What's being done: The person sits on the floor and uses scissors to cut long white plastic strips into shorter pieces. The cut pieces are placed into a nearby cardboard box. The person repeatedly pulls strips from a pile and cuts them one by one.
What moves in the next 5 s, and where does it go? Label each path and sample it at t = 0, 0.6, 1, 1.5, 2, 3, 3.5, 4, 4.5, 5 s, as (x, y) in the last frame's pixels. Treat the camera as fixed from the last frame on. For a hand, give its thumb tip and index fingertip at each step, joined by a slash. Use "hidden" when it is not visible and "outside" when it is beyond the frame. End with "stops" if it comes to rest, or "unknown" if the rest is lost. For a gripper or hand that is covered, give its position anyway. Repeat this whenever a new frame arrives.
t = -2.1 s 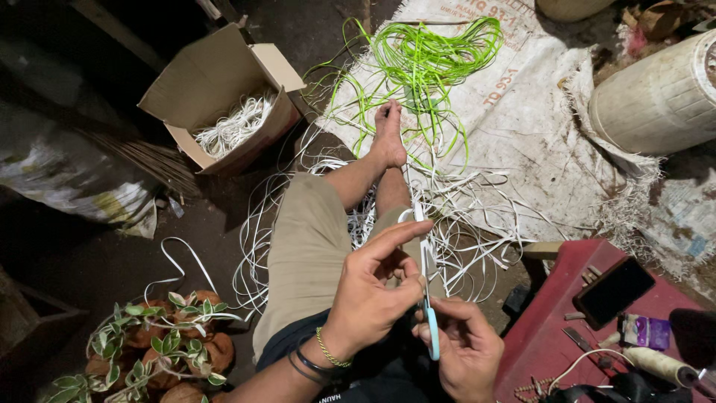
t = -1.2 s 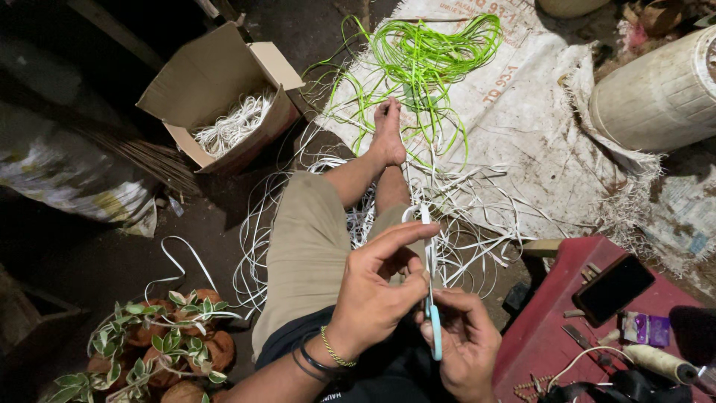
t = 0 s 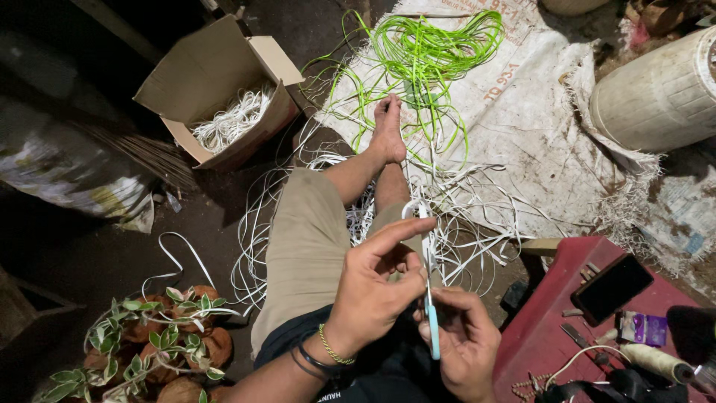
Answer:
left hand: (423, 275)/(432, 224) (420, 272)/(431, 226) (413, 258)/(424, 226) (422, 274)/(434, 227) (414, 255)/(425, 233) (420, 271)/(432, 228) (421, 271)/(430, 222) (423, 280)/(438, 227) (423, 271)/(432, 227) (422, 259)/(426, 221)
right hand: (428, 325)/(437, 296) (427, 324)/(436, 301) (421, 325)/(431, 303) (426, 324)/(435, 296) (423, 324)/(431, 302) (427, 322)/(436, 300) (428, 324)/(437, 296) (432, 323)/(440, 297) (430, 323)/(438, 301) (422, 312)/(432, 291)

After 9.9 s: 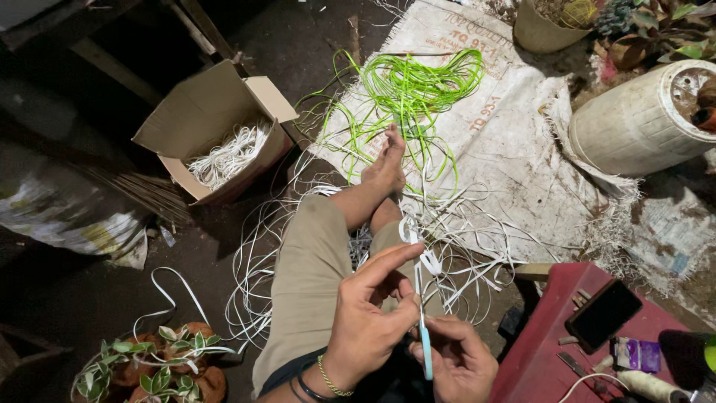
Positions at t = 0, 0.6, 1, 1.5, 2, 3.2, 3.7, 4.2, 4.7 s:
long white plastic strip: (414, 237) (420, 241) (419, 241) (409, 249) (420, 241) (421, 235) (416, 241) (420, 231) (422, 225)
left hand: (414, 298)/(420, 248) (422, 305)/(427, 254) (420, 304)/(427, 254) (407, 282)/(411, 250) (416, 297)/(422, 251) (416, 301)/(425, 254) (413, 289)/(418, 256) (418, 298)/(423, 249) (419, 301)/(427, 250)

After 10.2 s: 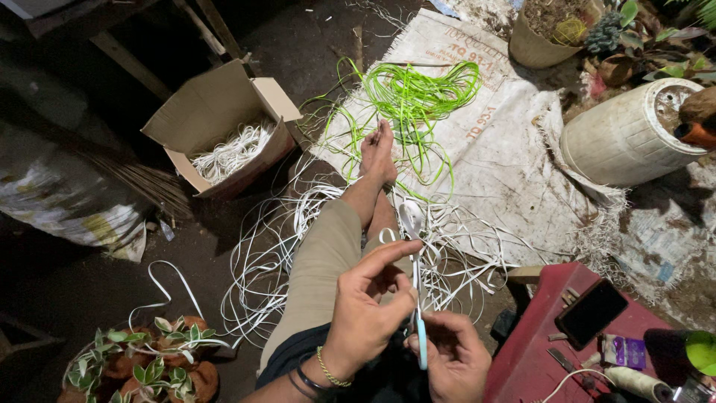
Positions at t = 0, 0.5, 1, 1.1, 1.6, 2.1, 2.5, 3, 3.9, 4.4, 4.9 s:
scissors with light blue handles: (418, 313) (404, 327) (441, 259) (443, 257) (625, 172) (513, 202) (424, 260) (497, 330) (522, 362) (461, 344) (512, 372)
long white plastic strip: (413, 227) (393, 239) (396, 253) (396, 260) (454, 261) (378, 256) (393, 248) (351, 210) (419, 262) (443, 312) (380, 206)
left hand: (412, 290)/(418, 248) (388, 249)/(385, 237) (390, 257)/(384, 253) (381, 253)/(376, 249) (375, 304)/(396, 297) (376, 278)/(385, 233) (393, 255)/(384, 216) (275, 145)/(275, 127) (269, 52)/(257, 30) (427, 267)/(438, 260) (270, 60)/(266, 59)
right hand: (419, 338)/(428, 317) (411, 363)/(411, 323) (436, 278)/(455, 248) (440, 273)/(450, 248) (615, 180)/(613, 174) (510, 197)/(520, 182) (434, 268)/(429, 257) (498, 326)/(511, 313) (512, 346)/(520, 337) (459, 357)/(491, 331) (517, 377)/(529, 367)

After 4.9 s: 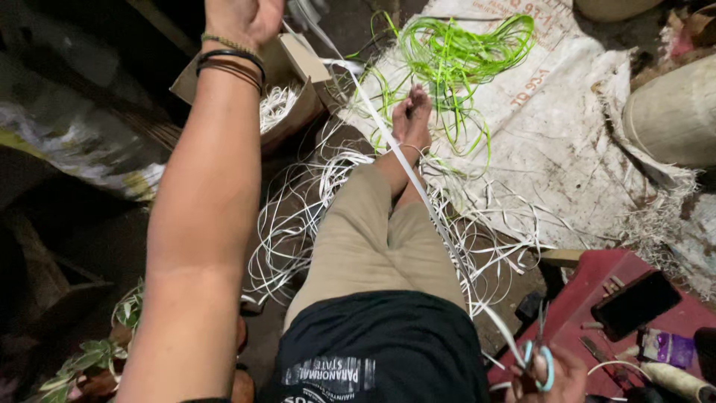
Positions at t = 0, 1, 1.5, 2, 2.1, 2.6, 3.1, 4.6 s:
scissors with light blue handles: (538, 351) (503, 304) (481, 274) (535, 271) (537, 286) (506, 289) (482, 290) (486, 339)
long white plastic strip: (408, 170) (436, 261) (446, 253) (399, 217) (402, 185) (437, 190) (428, 204) (404, 195)
left hand: outside (429, 264)/(421, 235) (439, 270)/(444, 256) (413, 190)/(419, 178) (415, 147)/(413, 123) (443, 171)/(448, 157) (425, 209)/(427, 184) (379, 183)/(404, 207)
right hand: (543, 357)/(557, 348) (507, 319)/(516, 291) (502, 290)/(479, 267) (538, 287)/(537, 268) (546, 293)/(545, 276) (505, 307)/(506, 292) (474, 304)/(492, 281) (475, 346)/(520, 337)

